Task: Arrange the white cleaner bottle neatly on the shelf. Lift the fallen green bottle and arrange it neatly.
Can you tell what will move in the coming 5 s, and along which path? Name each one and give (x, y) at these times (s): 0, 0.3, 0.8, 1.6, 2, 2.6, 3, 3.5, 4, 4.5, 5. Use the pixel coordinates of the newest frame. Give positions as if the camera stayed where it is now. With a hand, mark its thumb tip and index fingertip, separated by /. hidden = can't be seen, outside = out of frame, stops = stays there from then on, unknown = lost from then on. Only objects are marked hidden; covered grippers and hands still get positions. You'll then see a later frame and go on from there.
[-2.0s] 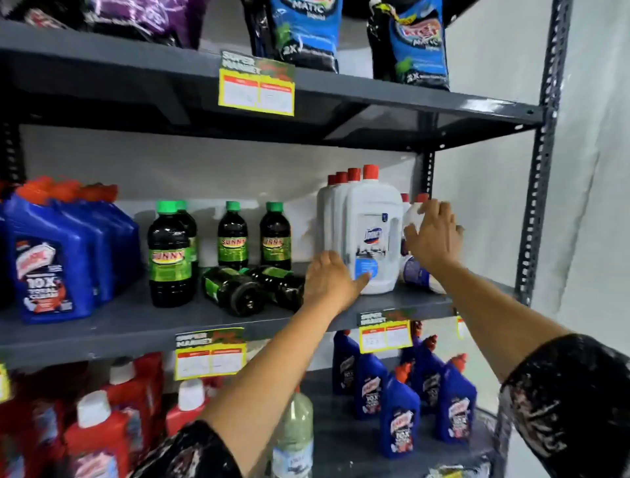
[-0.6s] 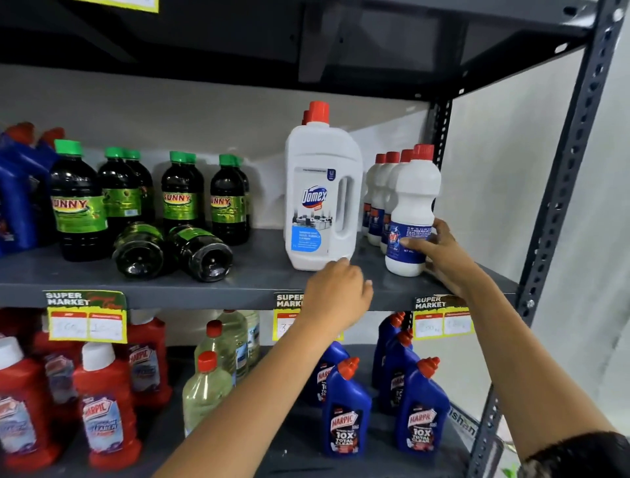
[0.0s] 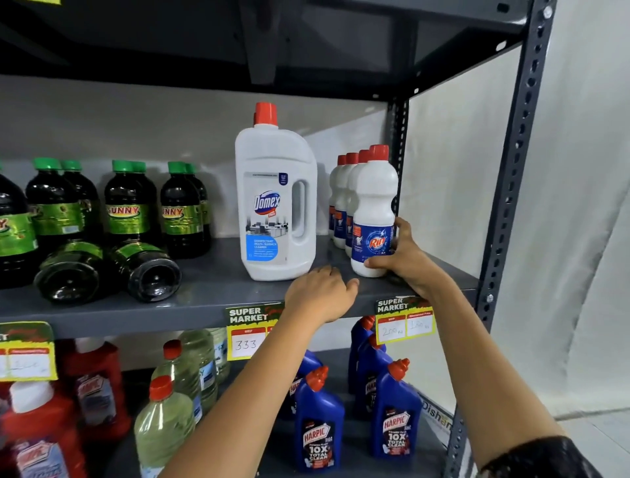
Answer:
small white bottle with red cap: (374, 213) (379, 212) (383, 211) (368, 228) stops
dark Sunny bottle with green cap: (144, 269) (144, 269) (144, 269) (144, 269) (144, 269) (134, 223) (146, 224) (167, 226) (159, 223) stops
left hand: (353, 277)/(333, 270) (353, 277)/(334, 269) (353, 278)/(334, 272) (321, 282)/(316, 276) (102, 271)/(102, 284) (67, 301)/(69, 275) (60, 300)/(62, 272) (52, 300)/(37, 310) (52, 300)/(39, 311) (50, 302)/(38, 316) (15, 297)/(30, 282)
right hand: (360, 265)/(386, 220) (362, 271)/(386, 228) (361, 271)/(393, 231) (375, 273)/(404, 239) (148, 230)/(175, 219) (107, 216)/(153, 201) (107, 250)/(165, 212) (144, 268)/(178, 224) (136, 266)/(185, 214) (136, 266)/(177, 243) (24, 248)/(90, 220)

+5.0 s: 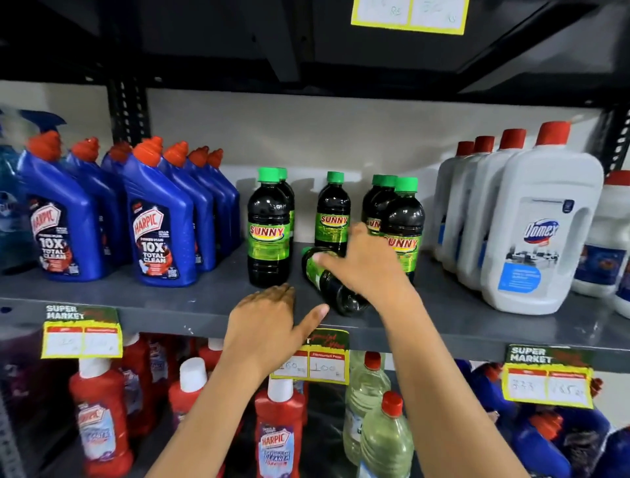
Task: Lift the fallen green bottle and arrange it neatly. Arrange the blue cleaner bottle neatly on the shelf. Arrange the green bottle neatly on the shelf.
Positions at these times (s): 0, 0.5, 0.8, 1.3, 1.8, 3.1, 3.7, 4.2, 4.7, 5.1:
dark Sunny bottle with green cap: (333, 280) (323, 230) (328, 234) (325, 230) (332, 231) (325, 234) (325, 234) (325, 234) (325, 233) (332, 233)
left hand: (325, 308)/(293, 286) (320, 309)/(293, 284) (321, 308)/(293, 283) (323, 308)/(294, 281) (322, 307)/(297, 280) (142, 295)/(129, 299) (98, 270)/(4, 213) (99, 270)/(4, 218) (248, 294)/(243, 258) (291, 284)/(261, 252)
right hand: (314, 259)/(348, 234) (297, 250)/(343, 225) (301, 266)/(345, 238) (293, 275)/(350, 242) (310, 273)/(355, 243) (161, 296)/(199, 259) (149, 289)/(179, 253) (152, 292)/(188, 253) (302, 292)/(329, 281) (303, 286)/(346, 262)

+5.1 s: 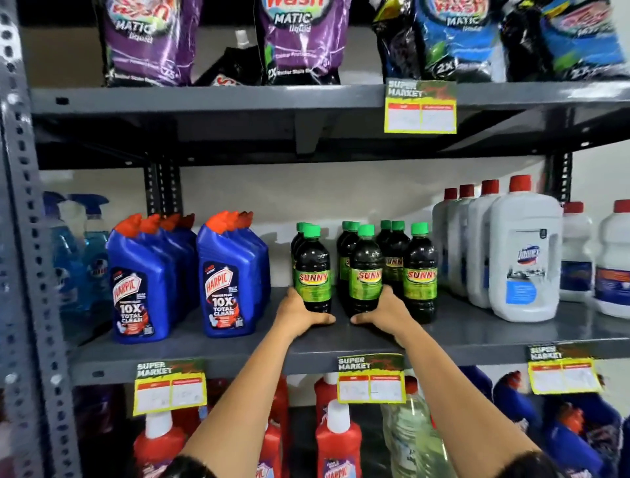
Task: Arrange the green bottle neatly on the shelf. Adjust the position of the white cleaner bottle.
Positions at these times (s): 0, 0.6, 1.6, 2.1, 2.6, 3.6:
dark Sunny bottle with green cap: (419, 273) (419, 273) (421, 273) (419, 272) (423, 274) (447, 274)
dark Sunny bottle with green cap: (365, 273) (364, 272) (368, 274) (367, 271) (372, 275) (413, 277)
large white Domex bottle: (525, 251) (525, 251) (525, 251) (525, 251) (525, 251) (507, 250)
left hand: (340, 320)/(302, 297) (335, 324)/(302, 298) (365, 311)/(342, 291) (383, 316)/(355, 297) (376, 322)/(343, 307) (538, 318)/(520, 295)
right hand: (349, 321)/(378, 297) (346, 321)/(379, 296) (411, 311)/(443, 291) (406, 313)/(422, 288) (418, 326)/(433, 297) (619, 312)/(619, 284)

